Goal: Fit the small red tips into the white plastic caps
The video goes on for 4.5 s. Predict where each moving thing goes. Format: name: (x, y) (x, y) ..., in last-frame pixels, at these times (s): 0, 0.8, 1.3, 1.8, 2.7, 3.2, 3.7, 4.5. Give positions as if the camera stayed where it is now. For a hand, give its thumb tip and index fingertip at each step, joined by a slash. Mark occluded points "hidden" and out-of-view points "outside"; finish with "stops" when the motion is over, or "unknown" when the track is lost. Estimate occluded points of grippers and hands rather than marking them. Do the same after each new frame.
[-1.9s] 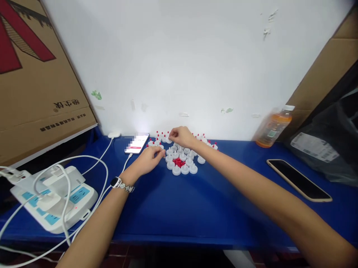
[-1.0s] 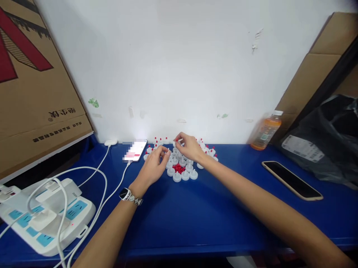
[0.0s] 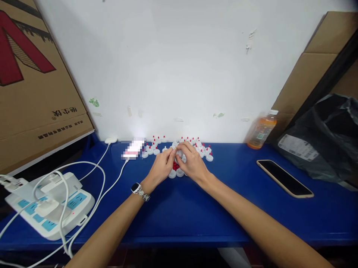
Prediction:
white plastic nozzle cap: (164, 140) (164, 140) (164, 140) (164, 140) (164, 140) (164, 140) (163, 136) (186, 150)
left hand: (176, 151)/(174, 161) (176, 153)/(173, 162) (180, 156)/(176, 165) (177, 153)/(173, 163) (162, 154)/(163, 160) (160, 162)/(158, 169) (162, 157)/(161, 164) (175, 156)/(173, 162)
right hand: (178, 154)/(173, 151) (178, 158)/(174, 155) (181, 161)/(178, 164) (186, 162)/(182, 151) (169, 137)/(168, 138) (165, 135)/(167, 137) (163, 134)/(164, 134) (185, 149)/(185, 147)

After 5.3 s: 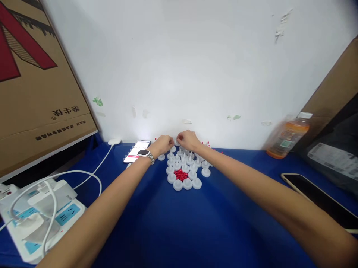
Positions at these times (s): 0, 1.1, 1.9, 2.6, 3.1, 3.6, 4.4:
white plastic nozzle cap: hidden (163, 144) (189, 159) (211, 159) (202, 173) (201, 174) hidden
left hand: (173, 145)/(174, 147) (159, 174)/(156, 179) (189, 159)/(187, 160) (171, 151)/(169, 160) (179, 165)/(179, 168) (175, 166)/(172, 172) (153, 169)/(150, 174)
right hand: (179, 138)/(178, 140) (162, 143)/(163, 145) (185, 165)/(186, 154) (208, 158)/(206, 156) (204, 174)/(202, 174) (205, 175)/(200, 174) (160, 157)/(160, 152)

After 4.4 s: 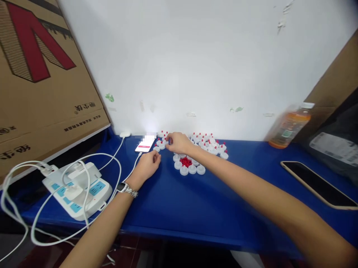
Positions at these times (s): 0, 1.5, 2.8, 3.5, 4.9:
left hand: (162, 156)/(160, 161) (175, 157)/(180, 158) (178, 146)/(175, 150) (179, 141)/(176, 151) (155, 149)/(154, 155)
right hand: (168, 146)/(167, 142) (186, 143)/(185, 143) (177, 149)/(177, 146) (201, 146)/(198, 143) (158, 144)/(157, 144)

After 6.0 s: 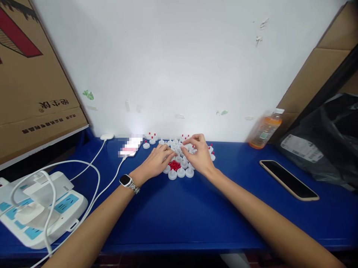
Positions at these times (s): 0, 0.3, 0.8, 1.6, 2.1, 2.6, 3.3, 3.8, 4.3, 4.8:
white plastic nozzle cap: (147, 146) (147, 146) (147, 146) (172, 150) (182, 148) hidden hidden hidden hidden hidden
white plastic nozzle cap: (152, 141) (152, 141) (152, 141) (152, 141) (152, 141) (152, 141) (152, 141) (157, 136) (178, 153) (189, 148)
left hand: (175, 154)/(176, 158) (151, 147)/(155, 153) (145, 162)/(149, 165) (169, 149)/(167, 153) (166, 141)/(166, 154) (167, 152)/(170, 154) (151, 158)/(148, 165) (152, 151)/(151, 158) (176, 153)/(176, 159) (174, 157)/(175, 160)
right hand: (185, 147)/(183, 145) (164, 156)/(162, 157) (150, 146)/(152, 144) (171, 153)/(170, 149) (185, 150)/(178, 144) (181, 144)/(180, 143) (154, 142)/(156, 142) (155, 136)/(154, 135) (178, 156)/(173, 150) (185, 148)/(185, 146)

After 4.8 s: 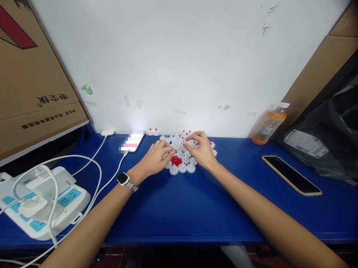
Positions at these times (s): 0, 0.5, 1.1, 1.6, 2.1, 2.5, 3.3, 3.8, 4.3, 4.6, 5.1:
white plastic nozzle cap: (156, 132) (156, 132) (155, 133) (157, 137) (178, 148) (179, 147) (189, 145) hidden hidden hidden hidden
left hand: (175, 152)/(175, 155) (146, 155)/(147, 159) (152, 155)/(150, 161) (152, 141)/(150, 147) (175, 147)/(173, 154) (169, 140)/(168, 154) (178, 152)/(177, 156) (152, 153)/(149, 164) (149, 156)/(148, 164) (148, 151)/(148, 159) (147, 138)/(148, 142)
right hand: (186, 143)/(185, 141) (154, 139)/(153, 140) (156, 132)/(159, 129) (157, 136)/(157, 135) (179, 151)/(174, 147) (177, 147)/(173, 146) (186, 146)/(185, 144) (162, 138)/(161, 139) (152, 143)/(154, 143) (149, 132)/(152, 128) (150, 133)/(151, 133)

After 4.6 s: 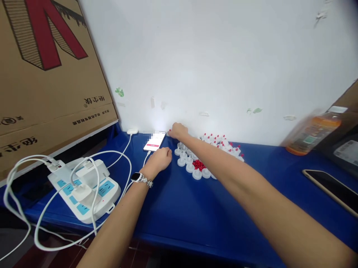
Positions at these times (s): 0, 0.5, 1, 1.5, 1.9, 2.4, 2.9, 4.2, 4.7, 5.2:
white plastic nozzle cap: (169, 133) (175, 135) (204, 151) (208, 151) (218, 152) (233, 161) hidden hidden hidden hidden
left hand: (171, 151)/(171, 159) (174, 138)/(173, 143) (201, 148)/(199, 157) (204, 147)/(200, 156) (197, 141)/(195, 153) (210, 155)/(210, 157) (225, 146)/(222, 151) (214, 156)/(210, 159) (229, 151)/(226, 159) (222, 153)/(220, 160)
right hand: (170, 132)/(174, 129) (175, 133)/(175, 133) (205, 154)/(201, 151) (206, 152)/(206, 152) (216, 153)/(215, 150) (236, 160)/(234, 161) (236, 149)/(235, 147) (239, 154)/(237, 152) (233, 154)/(229, 148) (226, 147)/(225, 144)

